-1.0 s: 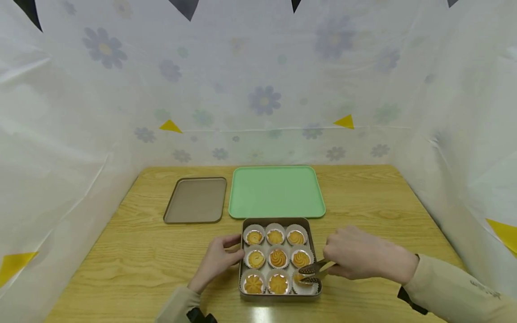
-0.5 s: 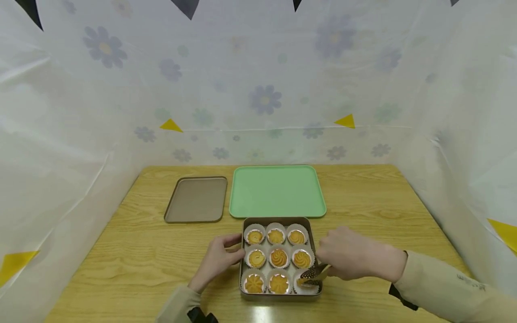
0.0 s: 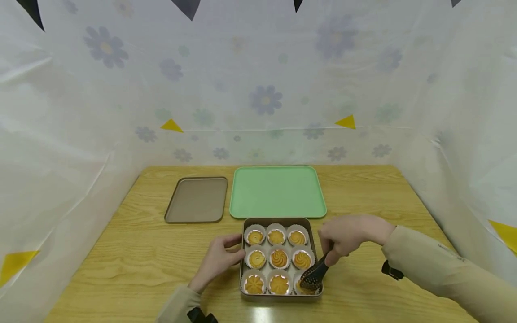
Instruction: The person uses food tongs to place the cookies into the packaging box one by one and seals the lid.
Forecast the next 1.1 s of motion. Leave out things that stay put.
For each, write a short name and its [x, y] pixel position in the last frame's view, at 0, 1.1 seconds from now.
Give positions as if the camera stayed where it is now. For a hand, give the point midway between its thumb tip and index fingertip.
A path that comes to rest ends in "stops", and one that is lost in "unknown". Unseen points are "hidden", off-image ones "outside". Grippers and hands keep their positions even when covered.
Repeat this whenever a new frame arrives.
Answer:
metal food tongs: [321, 266] [323, 250]

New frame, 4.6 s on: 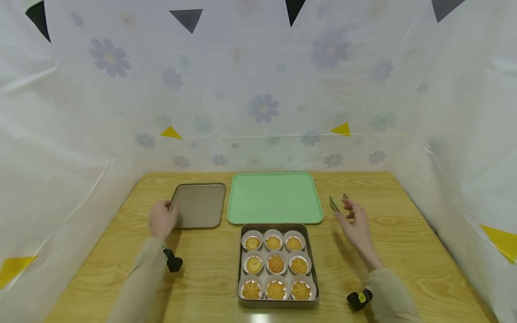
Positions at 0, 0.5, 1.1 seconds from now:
left hand: [177, 203] [170, 209] [164, 208]
right hand: [342, 206] [335, 208] [329, 210]

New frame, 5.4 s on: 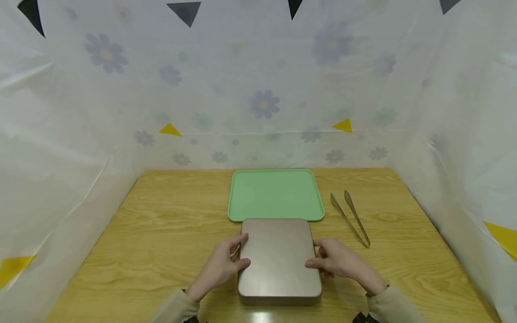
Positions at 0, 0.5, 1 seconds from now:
left hand: [251, 249] [249, 234] [252, 225]

